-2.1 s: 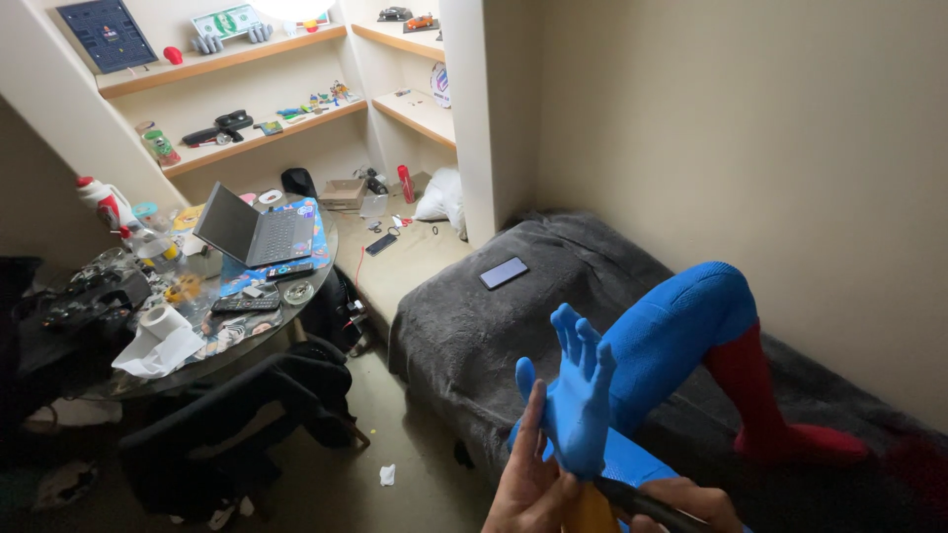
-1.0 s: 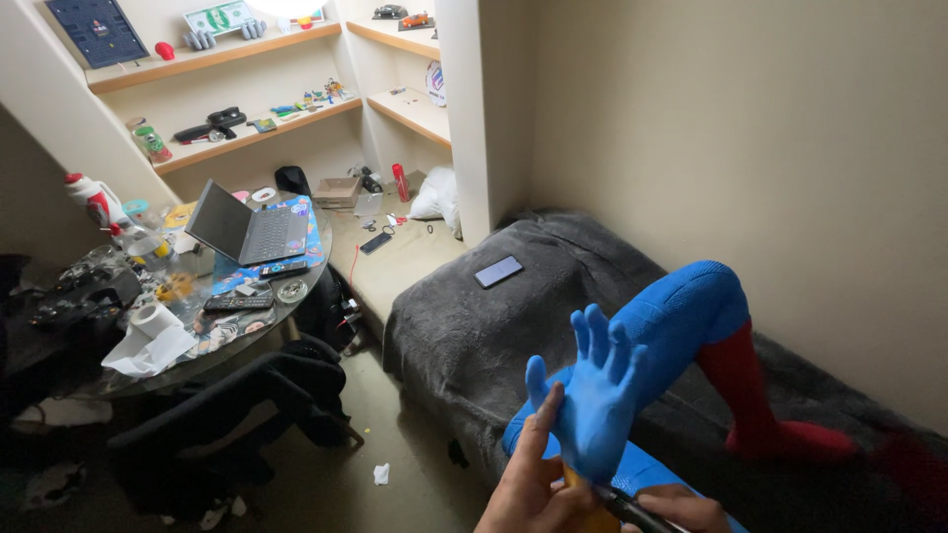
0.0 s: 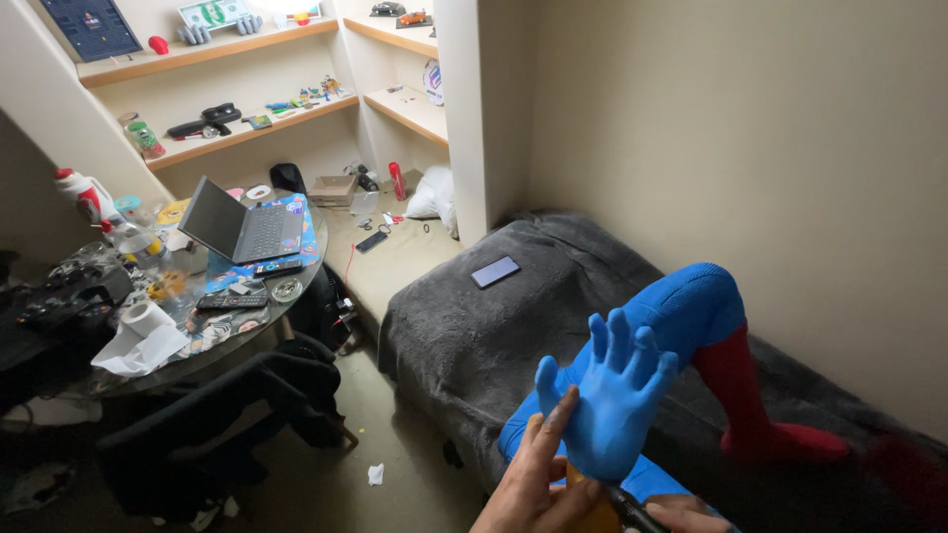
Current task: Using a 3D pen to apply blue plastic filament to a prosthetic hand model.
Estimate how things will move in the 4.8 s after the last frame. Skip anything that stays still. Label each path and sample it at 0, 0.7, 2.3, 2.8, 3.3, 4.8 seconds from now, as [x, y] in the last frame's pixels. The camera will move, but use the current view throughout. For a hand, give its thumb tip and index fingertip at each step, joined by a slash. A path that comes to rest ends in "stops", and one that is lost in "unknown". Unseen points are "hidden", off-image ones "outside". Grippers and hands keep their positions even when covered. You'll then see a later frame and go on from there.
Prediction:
blue prosthetic hand model with yellow forearm: [609, 419] [591, 419] [630, 426] [627, 423] [601, 421] [564, 429]
black and white 3D pen: [646, 521] [666, 526] hidden hidden [683, 528] outside
left hand: [592, 483]/[570, 394] [581, 488]/[553, 399] [605, 508]/[601, 408] [598, 496]/[594, 407] [589, 483]/[564, 402] [592, 516]/[536, 391]

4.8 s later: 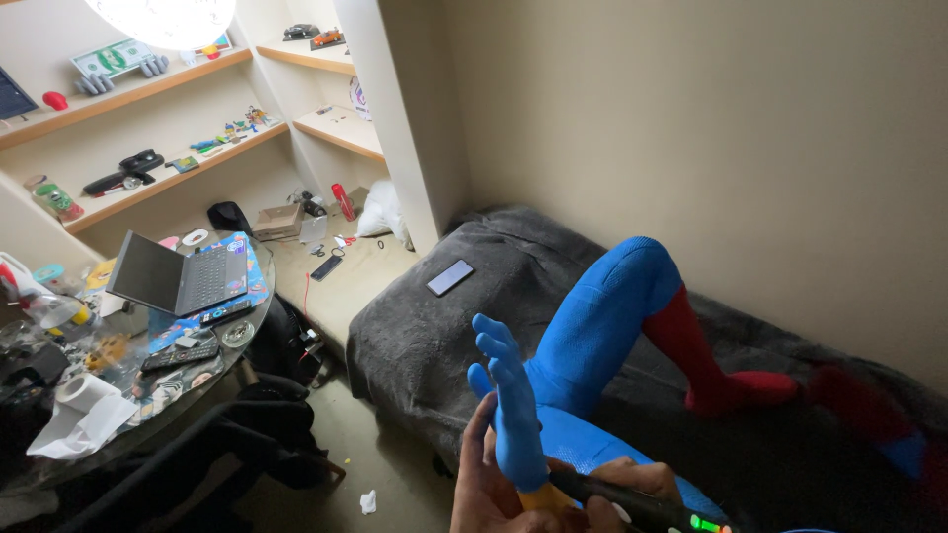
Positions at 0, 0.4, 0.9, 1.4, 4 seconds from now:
blue prosthetic hand model with yellow forearm: [517, 426] [515, 430] [522, 432] [522, 434] [498, 437]
black and white 3D pen: [652, 509] [647, 514] [683, 490] [694, 504] [645, 519]
left hand: [550, 508]/[487, 392] [559, 508]/[487, 397] [557, 507]/[499, 395] [561, 504]/[508, 396] [528, 488]/[504, 404]
right hand: [595, 489]/[602, 482] [595, 492]/[591, 488] [606, 470]/[613, 458] [611, 481]/[621, 470] [573, 496]/[579, 481]

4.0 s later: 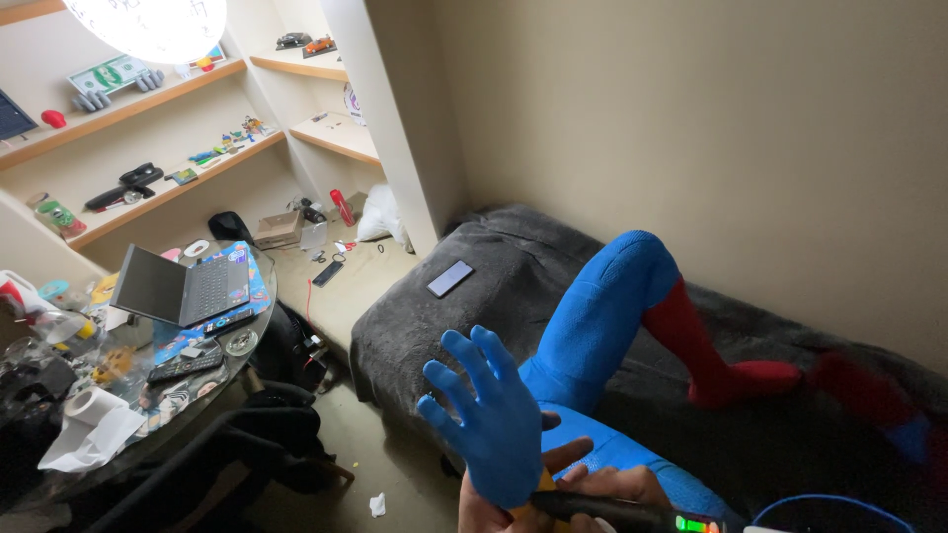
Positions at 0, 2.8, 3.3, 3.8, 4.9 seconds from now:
blue prosthetic hand model with yellow forearm: [499, 440] [448, 429] hidden hidden [485, 445]
black and white 3D pen: [655, 520] [687, 488] [651, 506] [656, 518] [609, 521]
left hand: [530, 488]/[505, 407] [458, 466]/[470, 434] unknown
right hand: [582, 499]/[587, 484] [625, 476]/[604, 455] [565, 482]/[581, 475] [568, 491]/[590, 473] [562, 504]/[581, 486]

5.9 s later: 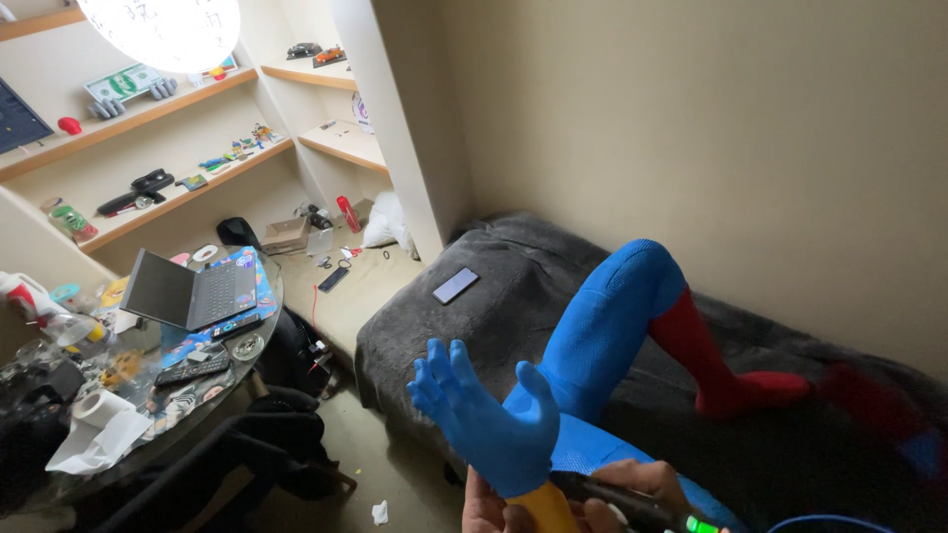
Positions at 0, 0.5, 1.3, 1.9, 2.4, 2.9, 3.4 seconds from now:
blue prosthetic hand model with yellow forearm: [502, 440] [501, 440] [496, 441] [498, 440] [494, 445] [493, 454] [469, 459]
black and white 3D pen: [664, 517] [611, 520] [652, 514] [575, 522] [679, 511] [680, 507] [664, 514]
left hand: [520, 494]/[486, 440] [517, 495]/[478, 443] [520, 483]/[484, 436] [517, 485]/[480, 442] [514, 478]/[494, 442] [504, 485]/[499, 437] [487, 482]/[514, 432]
right hand: [604, 480]/[623, 465] [574, 509]/[593, 483] [588, 484]/[607, 465] [576, 506]/[583, 492] [590, 485]/[608, 468] [595, 484]/[608, 469] [576, 500]/[592, 481]

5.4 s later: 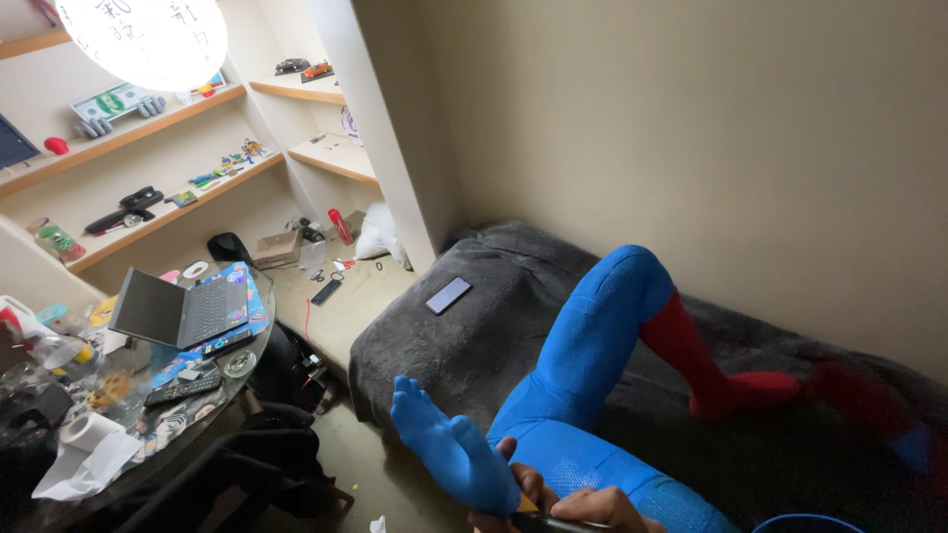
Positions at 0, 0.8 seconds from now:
black and white 3D pen: [590, 529] [644, 506]
left hand: [473, 509]/[504, 440] [505, 450]/[529, 489]
right hand: [581, 519]/[572, 502] [563, 500]/[579, 486]

